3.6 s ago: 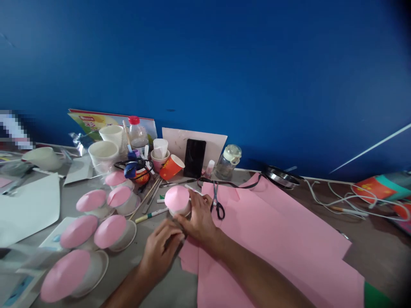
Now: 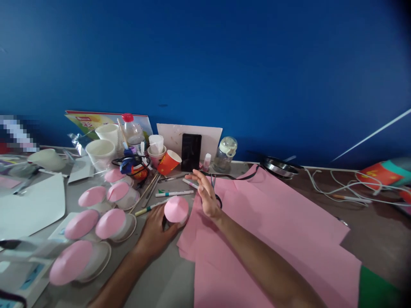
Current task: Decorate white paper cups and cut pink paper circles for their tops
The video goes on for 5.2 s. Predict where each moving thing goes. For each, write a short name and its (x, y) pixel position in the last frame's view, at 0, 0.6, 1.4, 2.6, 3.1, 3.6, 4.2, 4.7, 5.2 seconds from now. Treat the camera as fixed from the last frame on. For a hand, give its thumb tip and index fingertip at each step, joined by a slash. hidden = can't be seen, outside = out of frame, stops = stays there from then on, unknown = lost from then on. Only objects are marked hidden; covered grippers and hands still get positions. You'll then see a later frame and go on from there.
white paper cup with pink conical top: (177, 210) (164, 204) (168, 202) hidden (109, 217) stops
left hand: (180, 219)/(175, 205) (169, 212)/(162, 202) (172, 211)/(165, 201) unknown
right hand: (200, 186)/(194, 170) (200, 187)/(196, 173) (200, 181)/(196, 171) (197, 183)/(193, 174) (195, 183)/(191, 175) (196, 183)/(193, 174) (194, 185)/(190, 182) (188, 189)/(185, 185) (218, 208)/(211, 200)

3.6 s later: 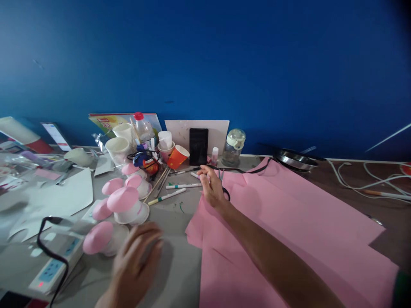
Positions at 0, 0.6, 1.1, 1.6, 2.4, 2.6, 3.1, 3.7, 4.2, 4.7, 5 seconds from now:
black-handled scissors: (224, 191) (224, 191) (224, 191) (224, 191) (218, 187) (213, 191) (212, 193) (201, 187) (207, 178) (196, 182) (195, 180)
white marker with pink cap: (195, 177) (195, 177) (195, 177) (195, 177) (195, 177) (195, 177) (195, 177) (186, 177) (187, 178) (180, 176) (178, 178)
white marker with yellow cap: (166, 197) (166, 197) (166, 197) (166, 197) (166, 197) (159, 198) (167, 195) (174, 185) stops
left hand: (153, 241)/(155, 234) (184, 198)/(190, 198) (190, 200)/(193, 206) (192, 201)/(194, 206) (188, 198)/(190, 193) (188, 200)/(190, 191) (189, 201)/(194, 198) stops
right hand: (203, 175)/(200, 167) (202, 178)/(198, 175) (196, 182)/(193, 178) (225, 200)/(218, 192) (216, 191)/(216, 188) (213, 195)/(212, 191) (209, 199)/(212, 189) (204, 191)/(201, 185) (213, 181)/(205, 176) (202, 184)/(198, 186) (201, 180)/(197, 182)

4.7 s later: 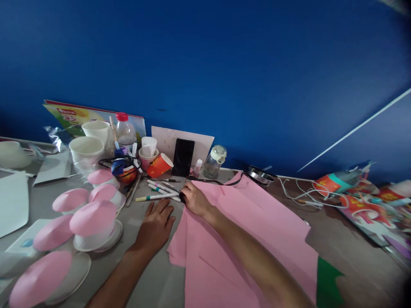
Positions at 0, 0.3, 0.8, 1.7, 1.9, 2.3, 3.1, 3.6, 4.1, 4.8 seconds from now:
black pen: (167, 180) (167, 180) (167, 180) (167, 170) (167, 168) (143, 144) (132, 143) (125, 143) stops
large pink paper sheet: (246, 254) (246, 254) (246, 254) (246, 254) (246, 254) (246, 254) (246, 254) (246, 254) (248, 266) (230, 250)
right hand: (185, 196)/(181, 198) (184, 191)/(180, 193) (187, 183)/(182, 183) (175, 177)/(174, 177) (180, 164)/(178, 163) (151, 138)/(148, 140) (122, 142)/(110, 124) (198, 192)/(194, 188) (202, 260)/(205, 217) (194, 241)/(197, 214)

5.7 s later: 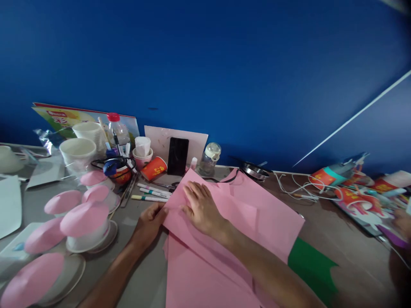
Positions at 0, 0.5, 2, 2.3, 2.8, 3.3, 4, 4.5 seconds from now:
red paper cup: (154, 169) (154, 169) (154, 169) (154, 169) (154, 169) (152, 170) (155, 169) (182, 203)
large pink paper sheet: (217, 224) (230, 229) (239, 223) stops
left hand: (169, 207)/(171, 210) (163, 203)/(161, 213) (175, 223)/(180, 225) (175, 223)/(180, 224) (175, 224)/(181, 219) (173, 222)/(180, 222) (170, 220)/(180, 219) (171, 213)/(166, 204)
right hand: (182, 205)/(183, 187) (175, 233)/(178, 207) (163, 191)/(162, 190) (161, 193)/(159, 190) (150, 178)/(149, 175) (157, 165)/(154, 158) (168, 161)/(164, 157) (189, 199)/(191, 200)

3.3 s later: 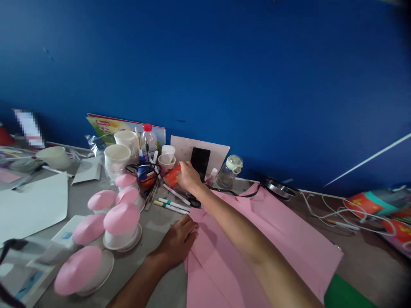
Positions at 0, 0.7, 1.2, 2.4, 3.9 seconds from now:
red paper cup: (173, 176) (177, 175) (202, 213) (199, 235) (209, 238)
left hand: (194, 232)/(200, 233) (191, 230)/(200, 230) (193, 222)/(188, 212) (202, 247)/(202, 220) (187, 234)/(196, 225)
right hand: (180, 172)/(177, 165) (190, 169)/(186, 165) (211, 210)/(212, 211) (213, 227)/(210, 213) (211, 255)/(212, 218)

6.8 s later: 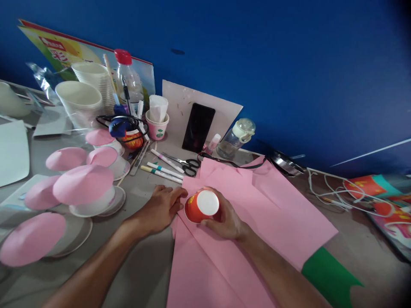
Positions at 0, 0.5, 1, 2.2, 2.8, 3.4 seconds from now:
left hand: (180, 200)/(188, 197) (180, 201)/(187, 197) (179, 195)/(185, 192) (175, 187)/(180, 181) (198, 221)/(195, 184) (204, 218)/(204, 187)

